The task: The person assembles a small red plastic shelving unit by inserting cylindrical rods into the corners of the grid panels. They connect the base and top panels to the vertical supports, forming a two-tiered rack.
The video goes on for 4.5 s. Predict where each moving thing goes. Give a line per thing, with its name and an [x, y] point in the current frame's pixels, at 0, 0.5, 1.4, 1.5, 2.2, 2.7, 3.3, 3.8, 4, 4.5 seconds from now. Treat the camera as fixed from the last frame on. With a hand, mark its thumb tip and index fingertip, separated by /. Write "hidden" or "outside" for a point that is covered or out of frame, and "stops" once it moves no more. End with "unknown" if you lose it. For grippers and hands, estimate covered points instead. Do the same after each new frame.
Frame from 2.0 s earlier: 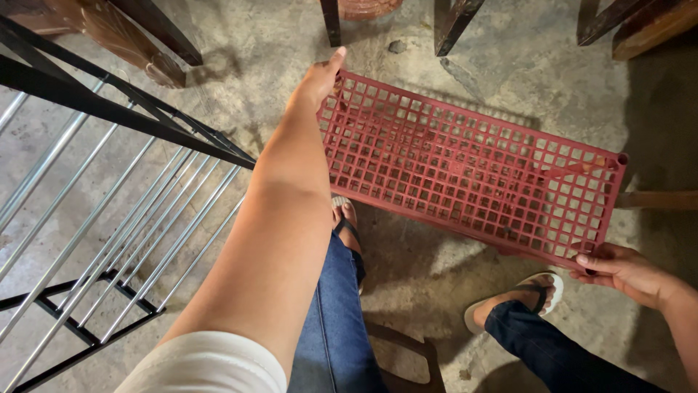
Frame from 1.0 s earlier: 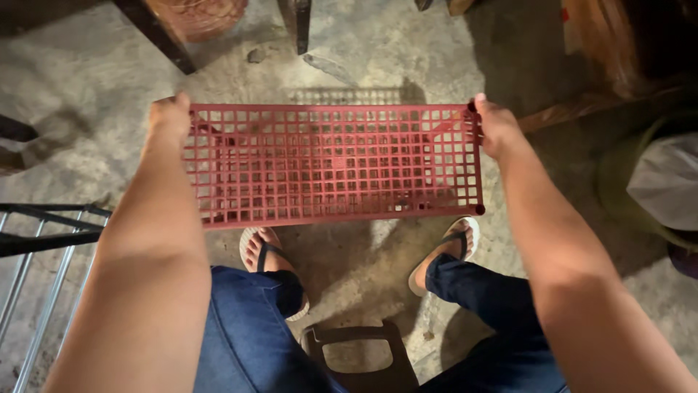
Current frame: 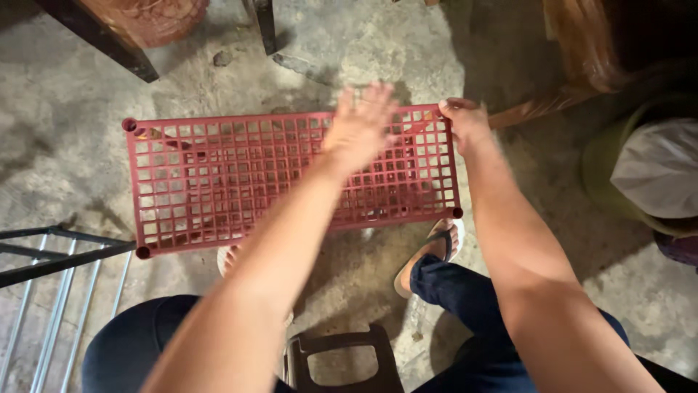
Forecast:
red plastic grid rack: [294, 178] [289, 179] [292, 158] [290, 159] [302, 163] [317, 170] [328, 173] [323, 170] [324, 170] [339, 164]
left hand: [385, 129]/[383, 94] [427, 154]/[414, 105] [435, 224]/[439, 168] [432, 221]/[437, 169] [367, 182]/[366, 151] [175, 246]/[152, 217] [201, 238]/[200, 229] [202, 238]/[194, 224] [205, 239]/[193, 223] [203, 226]/[207, 225]
right hand: [441, 105]/[446, 102] [539, 13]/[516, 60] [544, 135]/[517, 170] [565, 149]/[532, 185] [467, 146]/[468, 169] [270, 226]/[276, 224] [127, 233]/[163, 253] [151, 234]/[188, 254] [149, 237]/[186, 257] [90, 271]/[135, 274]

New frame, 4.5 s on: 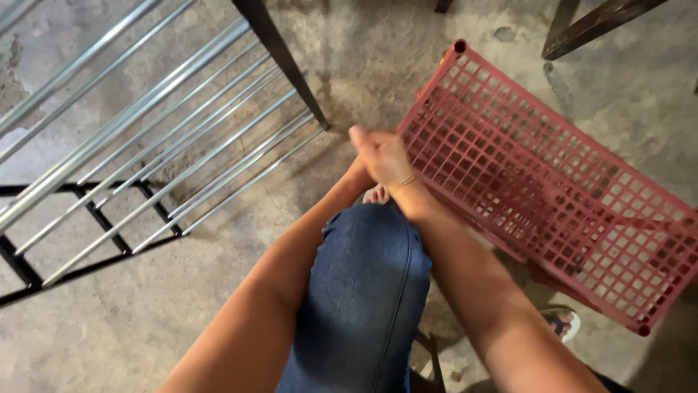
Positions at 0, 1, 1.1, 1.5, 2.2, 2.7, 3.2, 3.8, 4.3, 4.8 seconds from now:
red plastic grid rack: [551, 191] [579, 176] [586, 183] [624, 184] [631, 183] [633, 172] [620, 187] [644, 190] [625, 165] [626, 173]
left hand: [393, 151]/[395, 152] [420, 110]/[422, 109] [426, 115]/[430, 112] [442, 124]/[444, 120] [486, 50]/[475, 49] [499, 35]/[486, 38] [448, 57]/[437, 44] [490, 29]/[468, 40] [497, 24]/[486, 33] [493, 8]/[454, 17]
right hand: [356, 129]/[369, 154] [669, 281]/[659, 279] [673, 274]/[668, 272] outside outside outside outside [655, 261]/[659, 236] [650, 272]/[648, 248] outside

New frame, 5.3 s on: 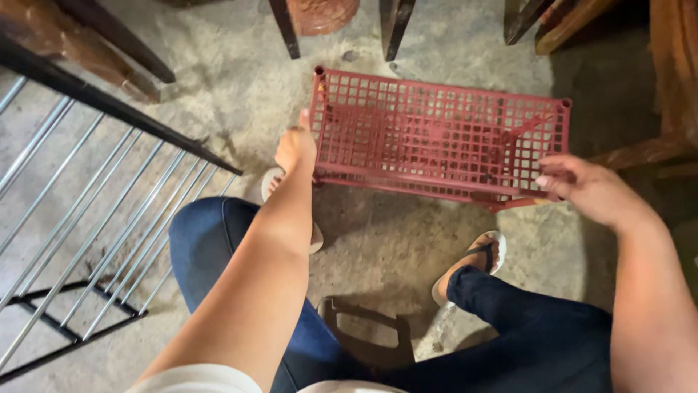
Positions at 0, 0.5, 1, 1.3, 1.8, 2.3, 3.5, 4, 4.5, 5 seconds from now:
red plastic grid rack: [436, 139] [414, 134] [437, 156] [437, 156] [437, 156] [437, 156] [437, 156] [431, 121] [407, 120] [397, 116]
red rod with orange end: hidden hidden outside outside hidden hidden outside [353, 125] [315, 124] [295, 122]
left hand: [303, 111]/[299, 135] [293, 98]/[275, 116] [341, 50]/[326, 63] [401, 103]/[381, 102] [400, 126]/[390, 100] [383, 122]/[369, 96] [355, 106]/[340, 89] [329, 136]/[322, 131] [338, 132]/[326, 120] [337, 133]/[324, 120]
right hand: [539, 184]/[542, 165] [528, 170]/[534, 154] outside outside unknown

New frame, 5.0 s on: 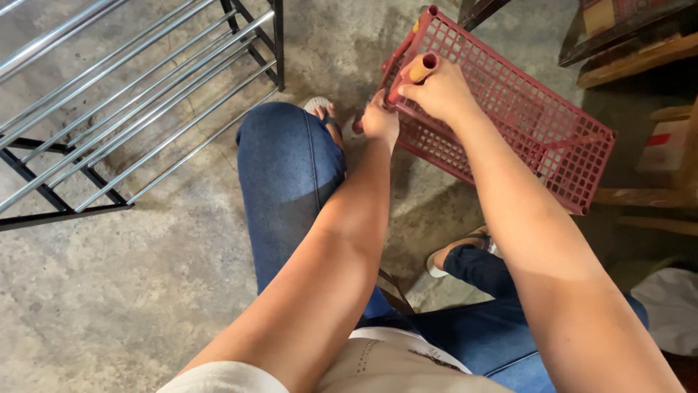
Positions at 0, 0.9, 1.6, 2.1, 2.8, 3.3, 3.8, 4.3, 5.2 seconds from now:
red plastic grid rack: [496, 115] [480, 122] [470, 124] [492, 117] [587, 172] [587, 172] [587, 172] [587, 172] [517, 130]
red rod with orange end: [410, 80] [406, 87] [408, 91] [403, 95] [442, 116] stops
left hand: [393, 108]/[385, 90] [373, 103]/[372, 100] [380, 105]/[391, 104] [372, 108]/[384, 106] [381, 73]/[379, 77] [579, 71]/[582, 71] [588, 109]/[590, 106] outside/[697, 161] [449, 19]/[441, 10]
right hand: [404, 90]/[407, 77] [409, 83]/[438, 88] [416, 98]/[428, 92] [405, 102]/[420, 89] outside outside outside unknown

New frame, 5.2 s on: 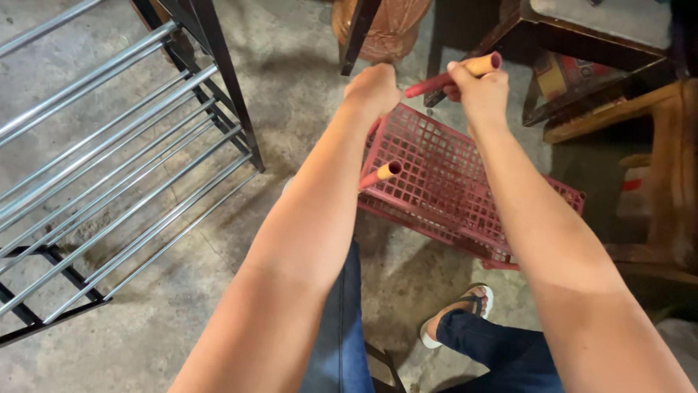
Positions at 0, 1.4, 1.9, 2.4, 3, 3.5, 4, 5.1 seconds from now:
red plastic grid rack: [464, 186] [463, 186] [457, 194] [458, 192] [470, 194] [468, 199] [514, 221] [514, 221]
red rod with orange end: [453, 75] [415, 73] [409, 84] [408, 95] [408, 92] [411, 104] [479, 101] [479, 101]
left hand: [396, 93]/[389, 84] [406, 86]/[396, 88] [386, 118]/[386, 115] [383, 131]/[379, 130] [388, 124]/[381, 124] [394, 123]/[386, 128] [442, 80]/[428, 77] [471, 149]/[458, 146]
right hand: [452, 64]/[455, 66] [407, 86]/[414, 72] [410, 67]/[423, 54] [414, 98]/[420, 87] [424, 94]/[426, 88] [418, 108]/[416, 91] [608, 176]/[613, 153] outside

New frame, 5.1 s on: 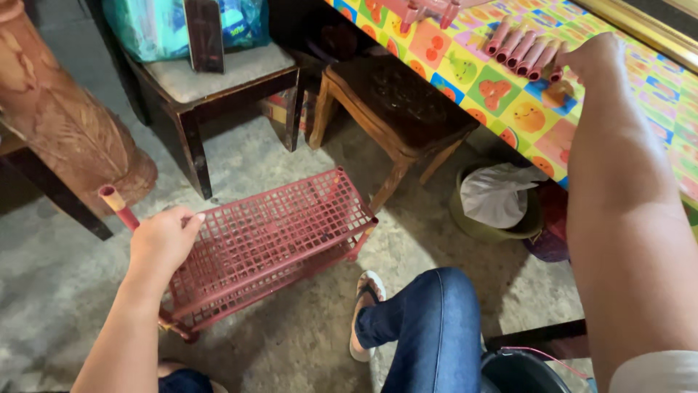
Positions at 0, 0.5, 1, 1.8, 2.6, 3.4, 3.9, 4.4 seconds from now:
red plastic grid rack: [267, 249] [267, 249] [289, 206] [230, 230] [219, 236] [217, 237] [222, 234] [224, 230]
red rod with orange end: [560, 63] [517, 87] [461, 119] [354, 210] [355, 240] [348, 247] [348, 253] [350, 258]
left hand: [200, 216]/[195, 220] [258, 243]/[249, 240] [273, 230]/[275, 234] [216, 252]/[229, 263] [350, 254]/[342, 249] [332, 253]/[329, 255] [326, 247]/[330, 247] [331, 250]/[335, 252]

